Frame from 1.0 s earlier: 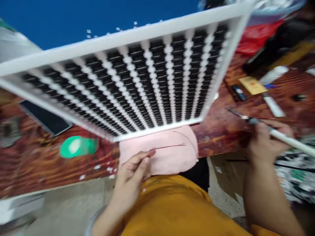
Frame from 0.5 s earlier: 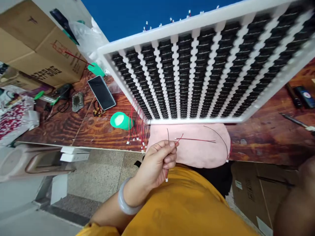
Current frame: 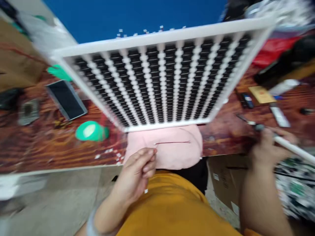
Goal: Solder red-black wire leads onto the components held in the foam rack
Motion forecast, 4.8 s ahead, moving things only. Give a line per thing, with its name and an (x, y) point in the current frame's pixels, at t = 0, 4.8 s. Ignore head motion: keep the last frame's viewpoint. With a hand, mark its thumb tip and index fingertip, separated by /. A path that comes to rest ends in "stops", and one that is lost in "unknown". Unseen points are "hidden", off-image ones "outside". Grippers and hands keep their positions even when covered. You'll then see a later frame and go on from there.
left hand: (157, 153)/(156, 154) (66, 137)/(69, 130)

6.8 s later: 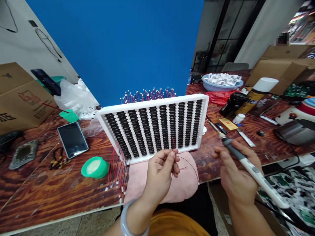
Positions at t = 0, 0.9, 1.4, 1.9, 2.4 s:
white and grey soldering iron: (242, 159) (215, 164) (205, 164) (200, 165) (201, 167)
red-black wire lead with white connector: (173, 155) (179, 174) (172, 167) (169, 170) (166, 173)
left hand: (177, 151)/(178, 155) (185, 163)/(187, 170) (174, 163)/(174, 170) (171, 166)/(172, 173) (167, 166)/(166, 164)
right hand: (222, 152)/(231, 143) (190, 163)/(207, 146) (182, 162)/(199, 147) (180, 163)/(195, 149) (178, 164)/(196, 150)

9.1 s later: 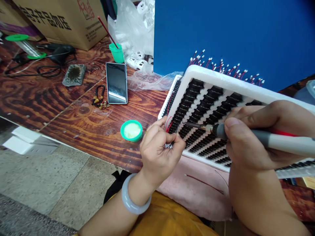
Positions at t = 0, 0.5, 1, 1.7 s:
white and grey soldering iron: hidden hidden (299, 142) outside
red-black wire lead with white connector: (170, 136) (168, 136) (168, 137) (165, 141)
left hand: (177, 136)/(177, 144) (178, 140)/(177, 140) (164, 143)/(171, 133) (164, 132)/(167, 129)

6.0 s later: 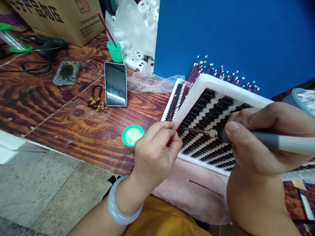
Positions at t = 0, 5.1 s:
right hand: (227, 125)/(248, 142) (224, 116)/(240, 136)

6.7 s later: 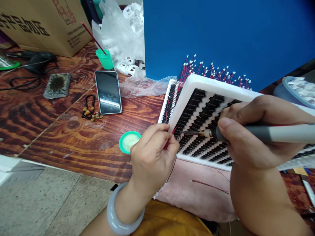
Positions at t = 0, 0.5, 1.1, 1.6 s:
red-black wire lead with white connector: (169, 147) (169, 148) (168, 150) (186, 172)
left hand: (172, 137)/(174, 139) (172, 137)/(174, 139) (172, 137)/(174, 136) (224, 212)/(235, 214)
right hand: (219, 122)/(242, 137) (219, 120)/(240, 135) (294, 134)/outside unknown

